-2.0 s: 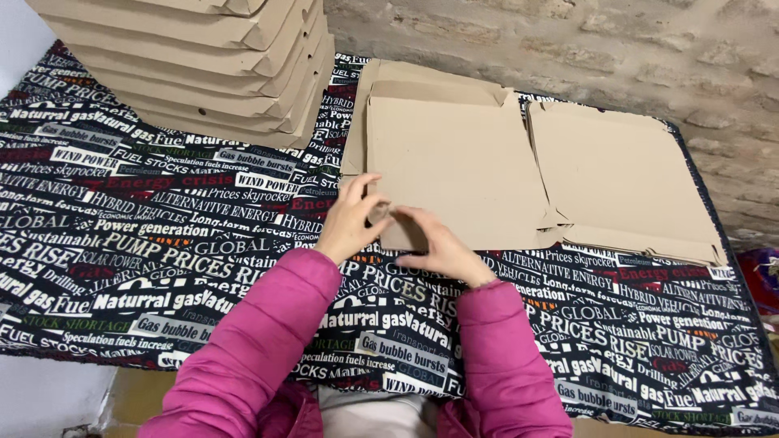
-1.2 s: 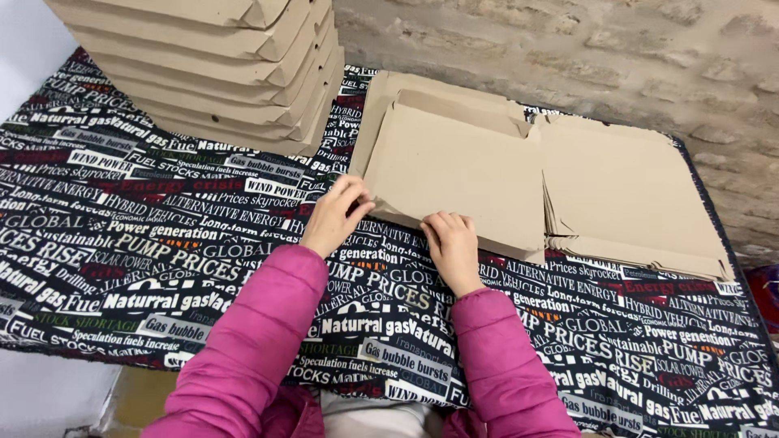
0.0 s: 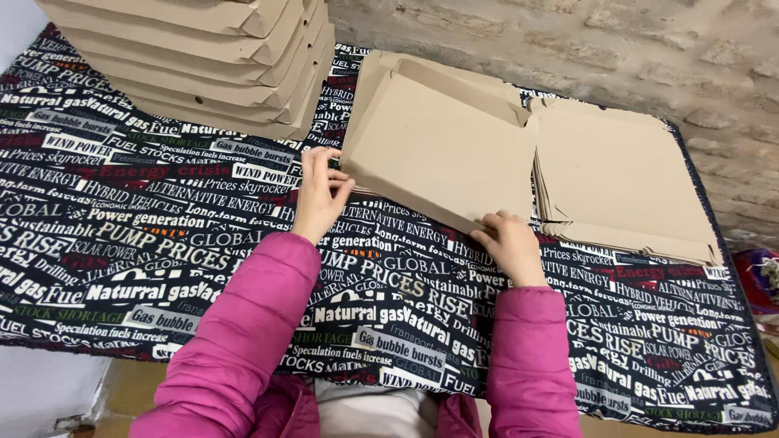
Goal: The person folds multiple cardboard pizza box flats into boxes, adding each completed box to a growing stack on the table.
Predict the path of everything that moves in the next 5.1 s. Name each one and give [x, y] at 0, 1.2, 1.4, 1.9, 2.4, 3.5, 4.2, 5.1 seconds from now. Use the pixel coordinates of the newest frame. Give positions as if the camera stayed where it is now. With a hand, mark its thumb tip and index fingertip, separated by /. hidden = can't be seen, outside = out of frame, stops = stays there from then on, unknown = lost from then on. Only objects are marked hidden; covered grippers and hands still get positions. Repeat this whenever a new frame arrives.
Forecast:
brown cardboard pizza box base: [443, 148] [450, 150] [448, 150] [453, 149] [455, 146] [455, 158] [462, 157] [456, 147]
left hand: [349, 177]/[341, 160] [377, 202]/[377, 200] [371, 197]/[369, 196] [378, 199]/[371, 198] [375, 205]/[370, 156] [387, 220]/[391, 207] [397, 211]/[395, 210] [367, 186]/[371, 169]
right hand: [466, 242]/[482, 230] [435, 215]/[438, 216] [440, 216]/[437, 215] [490, 228]/[490, 224] [466, 237]/[467, 228] [455, 230]/[459, 230] [449, 225]/[448, 225] [474, 210]/[477, 208]

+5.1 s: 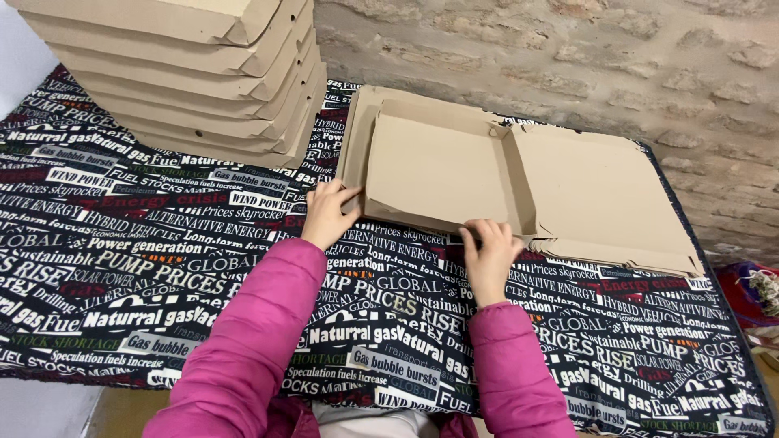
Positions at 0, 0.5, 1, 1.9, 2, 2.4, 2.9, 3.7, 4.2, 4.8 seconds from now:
brown cardboard pizza box base: [443, 170] [402, 134] [400, 125] stops
left hand: [360, 209]/[363, 193] [366, 220]/[322, 168] [367, 210]/[348, 157] [364, 205]/[350, 160] [364, 204]/[349, 161] [362, 205]/[348, 161] [363, 204]/[351, 165] stops
right hand: [462, 228]/[465, 226] [402, 221]/[412, 180] [542, 245]/[546, 220] [547, 252]/[549, 242] [544, 261]/[548, 244] [541, 260]/[543, 240] [543, 262]/[548, 245] [541, 261]/[552, 242] [539, 251]/[553, 242] [564, 259]/[571, 246]

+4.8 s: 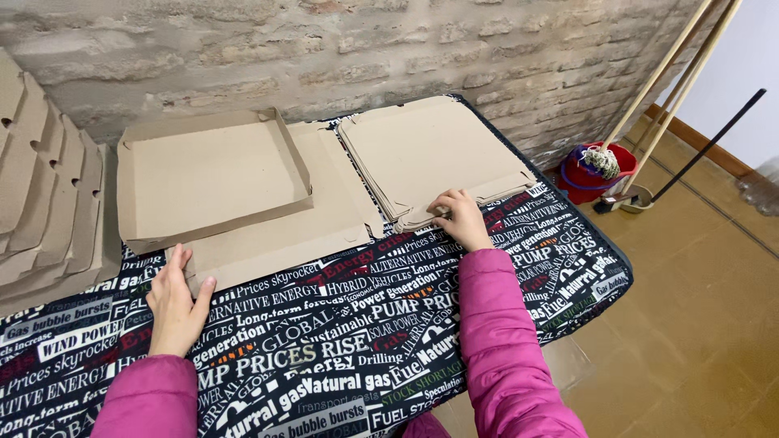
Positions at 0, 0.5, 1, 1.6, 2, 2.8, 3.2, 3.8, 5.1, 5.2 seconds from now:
brown cardboard pizza box lid with dark specks: [433, 155] [433, 154] [433, 148] [442, 137] [227, 186] [262, 229] [264, 226] stops
right hand: [431, 225]/[430, 211] [444, 214]/[440, 209] [446, 194]/[452, 203] [436, 176]/[441, 170] [332, 264]/[343, 269] [313, 301]/[309, 307] [313, 295]/[313, 297] [310, 296]/[304, 302] [356, 303]/[364, 298] [349, 314]/[360, 317]

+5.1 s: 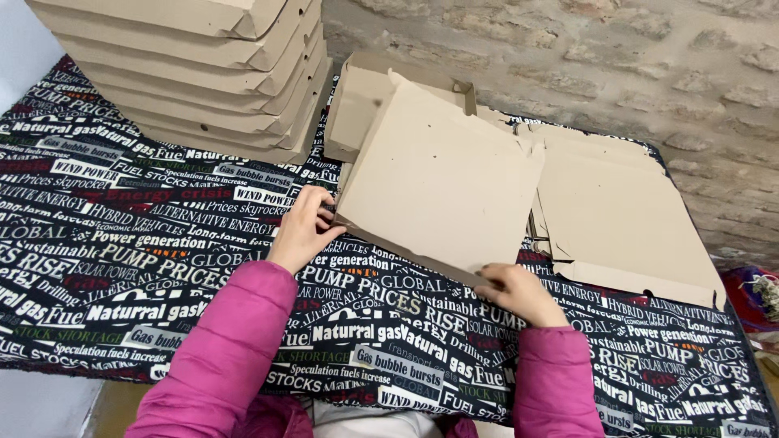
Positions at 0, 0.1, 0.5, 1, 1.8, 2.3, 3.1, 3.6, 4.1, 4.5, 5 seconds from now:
brown cardboard pizza box lid with dark specks: [443, 179] [442, 183] [440, 169] [441, 169] [457, 171] [430, 163] [464, 182] [463, 176] [472, 182] [445, 169] [428, 167]
left hand: [343, 231]/[332, 208] [342, 223]/[327, 197] [403, 261]/[395, 191] [402, 249]/[374, 226] [391, 230]/[386, 231] [340, 194]/[335, 195] [411, 259]/[407, 251] [393, 235]/[395, 235] [398, 240]/[392, 240] [360, 208]/[356, 210] [375, 227]/[376, 194]
right hand: [475, 291]/[483, 291] [465, 296]/[474, 305] [408, 238]/[423, 256] [428, 247]/[425, 241] [427, 236]/[426, 237] [494, 255]/[501, 242] [419, 258]/[417, 258] [446, 242]/[443, 243] [432, 249]/[429, 249] [448, 245]/[459, 233] [436, 251]/[443, 254]

